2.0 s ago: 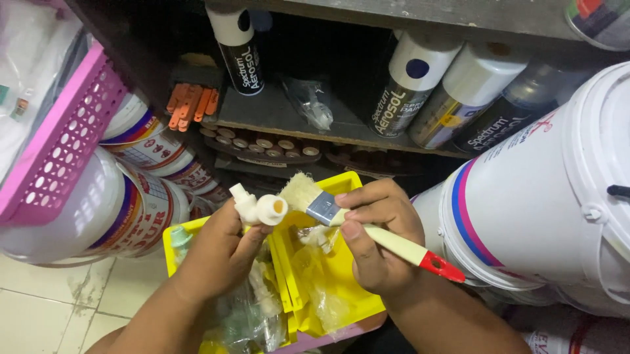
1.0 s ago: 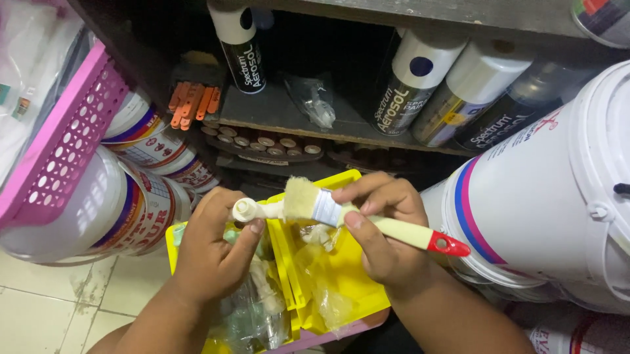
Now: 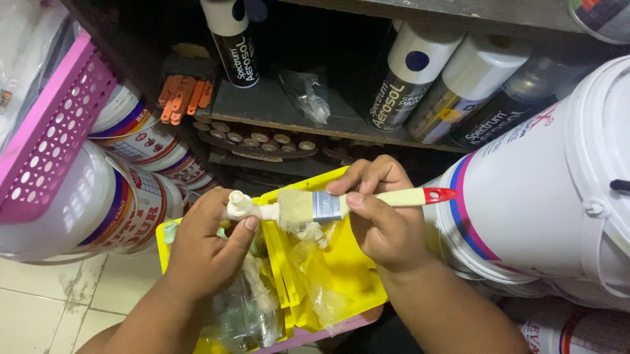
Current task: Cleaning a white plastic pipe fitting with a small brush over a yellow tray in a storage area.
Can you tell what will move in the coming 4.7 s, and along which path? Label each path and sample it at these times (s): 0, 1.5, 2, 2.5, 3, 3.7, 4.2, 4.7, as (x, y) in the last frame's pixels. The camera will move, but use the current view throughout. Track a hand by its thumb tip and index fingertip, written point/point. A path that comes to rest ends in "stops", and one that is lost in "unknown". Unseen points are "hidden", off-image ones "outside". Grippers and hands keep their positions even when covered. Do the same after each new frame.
white plastic tap fitting: (255, 210) (248, 206) (240, 193) (245, 191) (245, 196) (249, 191) (253, 180) (258, 174)
small paintbrush with red-tipped handle: (362, 203) (353, 198) (353, 199) (356, 202) (335, 210) (338, 220) (327, 214) (327, 222)
left hand: (251, 218)/(243, 217) (245, 216)/(241, 214) (243, 203)/(231, 207) (250, 203)/(246, 193) (254, 209)/(252, 185) (253, 209)/(249, 185) (247, 209)/(242, 169) (253, 221)/(246, 166)
right hand: (350, 193)/(360, 191) (335, 190)/(346, 187) (341, 194)/(348, 190) (333, 198)/(345, 188) (307, 211)/(319, 202) (308, 220)/(320, 218) (302, 216)/(313, 213) (300, 227)/(313, 223)

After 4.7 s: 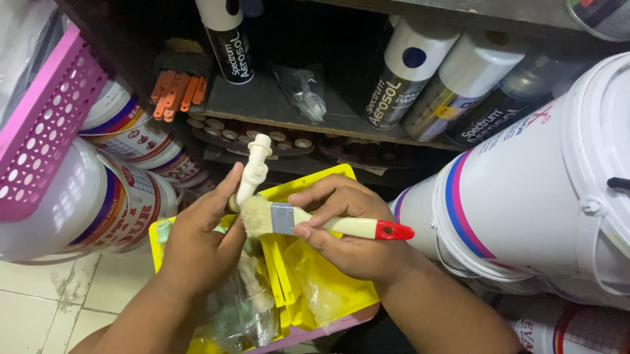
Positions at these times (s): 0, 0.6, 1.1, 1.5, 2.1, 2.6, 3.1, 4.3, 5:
white plastic tap fitting: (254, 173) (253, 178) (263, 180) (259, 180) (247, 196) (239, 190) (232, 189) (222, 187) (209, 180)
small paintbrush with red-tipped handle: (324, 222) (330, 213) (326, 216) (324, 223) (340, 207) (329, 208) (327, 219) (326, 225) (322, 226)
left hand: (249, 220)/(241, 165) (249, 219)/(245, 193) (246, 225)/(246, 211) (250, 229)/(250, 208) (255, 220)/(222, 218) (240, 208)/(228, 181) (232, 209)/(216, 185) (213, 194)/(229, 219) (205, 196)/(217, 198)
right hand: (296, 228)/(310, 223) (302, 216)/(318, 213) (299, 222)/(314, 217) (299, 228)/(312, 223) (313, 203)/(324, 197) (310, 211)/(312, 208) (304, 226)/(307, 216) (305, 234)/(307, 225) (302, 238)/(303, 228)

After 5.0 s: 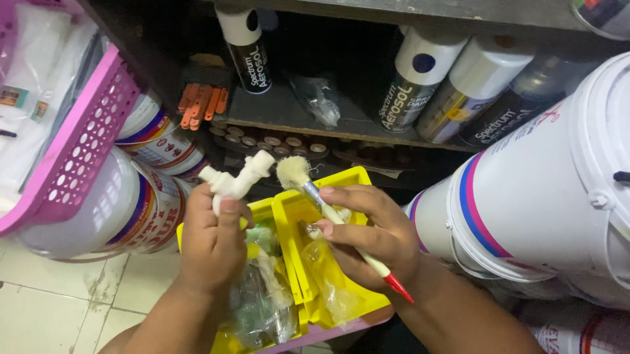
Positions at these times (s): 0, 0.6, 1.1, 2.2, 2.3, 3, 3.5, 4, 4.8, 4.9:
white plastic tap fitting: (234, 184) (254, 184) (260, 182) (273, 188) (275, 189) (275, 187) (270, 182) (262, 180) stops
small paintbrush with red-tipped handle: (340, 225) (348, 226) (343, 216) (353, 221) (354, 225) (360, 217) (352, 217) (343, 213) (336, 216) (334, 215)
left hand: (231, 199)/(241, 201) (250, 201)/(255, 202) (259, 194)/(261, 200) (269, 197)/(270, 201) (270, 197)/(271, 202) (269, 195)/(275, 199) (261, 192)/(267, 196) (254, 188)/(260, 193) stops
right hand: (321, 237)/(322, 227) (329, 234)/(336, 230) (324, 220)/(328, 209) (331, 216)/(337, 210) (330, 218)/(338, 211) (334, 210)/(343, 205) (330, 214)/(337, 208) (325, 213)/(328, 201) (318, 215)/(311, 198) (319, 215)/(311, 198)

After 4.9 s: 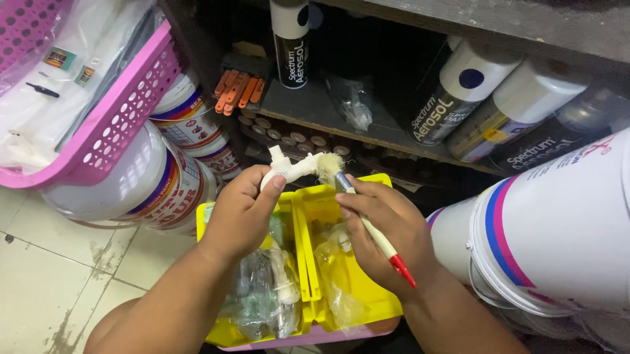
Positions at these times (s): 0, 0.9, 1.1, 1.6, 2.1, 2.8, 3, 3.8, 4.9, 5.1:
small paintbrush with red-tipped handle: (362, 216) (360, 220) (366, 222) (371, 228) (366, 225) (370, 226) (370, 231) (366, 232) (371, 230) (361, 225)
left hand: (279, 178)/(284, 182) (278, 177)/(279, 192) (280, 179)/(283, 191) (281, 179)/(283, 190) (281, 178)/(283, 190) (283, 181)/(282, 195) (280, 180)/(282, 202) (279, 181)/(280, 198) stops
right hand: (347, 214)/(342, 197) (347, 218)/(339, 203) (346, 218)/(343, 202) (349, 221)/(346, 209) (347, 219)/(343, 209) (350, 223)/(351, 206) (350, 225)/(349, 208) (344, 227)/(346, 212) (347, 226)/(349, 208) (342, 221)/(340, 206)

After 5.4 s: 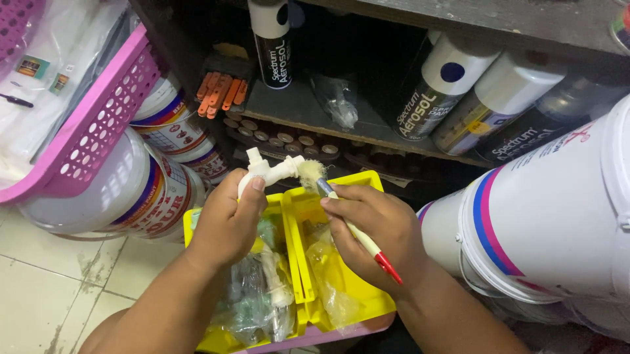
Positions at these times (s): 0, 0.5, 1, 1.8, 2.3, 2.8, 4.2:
white plastic tap fitting: (266, 173) (264, 172) (265, 172) (262, 172) (263, 173) (271, 179) (276, 186)
small paintbrush with red-tipped handle: (345, 219) (346, 220) (349, 223) (350, 226) (353, 228) (356, 229) (366, 235)
left hand: (259, 180)/(263, 195) (258, 178)/(263, 194) (257, 179)/(262, 199) (257, 179)/(264, 196) (258, 181)/(263, 199) (267, 191)/(270, 194) (274, 198)/(270, 203)
right hand: (329, 219)/(327, 202) (331, 218)/(328, 202) (333, 220)/(329, 205) (331, 223)/(331, 206) (331, 225)/(334, 207) (334, 222)/(337, 207) (342, 228)/(348, 214)

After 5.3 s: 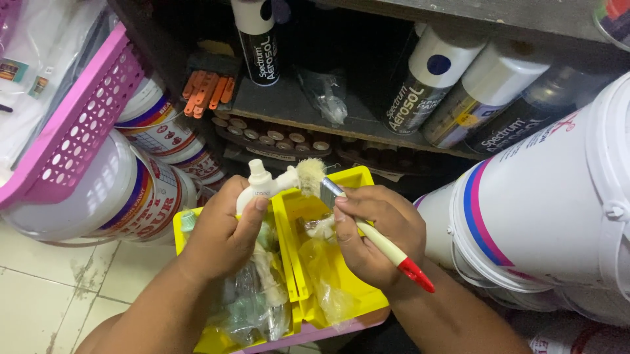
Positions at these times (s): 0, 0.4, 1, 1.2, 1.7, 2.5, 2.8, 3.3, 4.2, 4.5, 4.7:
white plastic tap fitting: (266, 186) (271, 191) (277, 195) (266, 187) (266, 191) (272, 194) (265, 184) (267, 188) (263, 186) stops
small paintbrush with red-tipped handle: (358, 221) (365, 222) (370, 232) (362, 240) (366, 245) (370, 241) (355, 237) (360, 229) stops
left hand: (260, 196)/(261, 199) (269, 204)/(265, 203) (274, 209)/(267, 210) (264, 200)/(262, 197) (261, 202)/(261, 203) (269, 204)/(266, 207) (261, 192)/(262, 201) stops
right hand: (338, 214)/(339, 203) (343, 217)/(343, 203) (348, 224)/(349, 213) (339, 232)/(340, 220) (340, 234)/(341, 222) (348, 233)/(348, 221) (333, 231)/(333, 219) (337, 224)/(341, 209) (335, 220)/(337, 206) (337, 221)/(339, 209) (335, 222)/(335, 212)

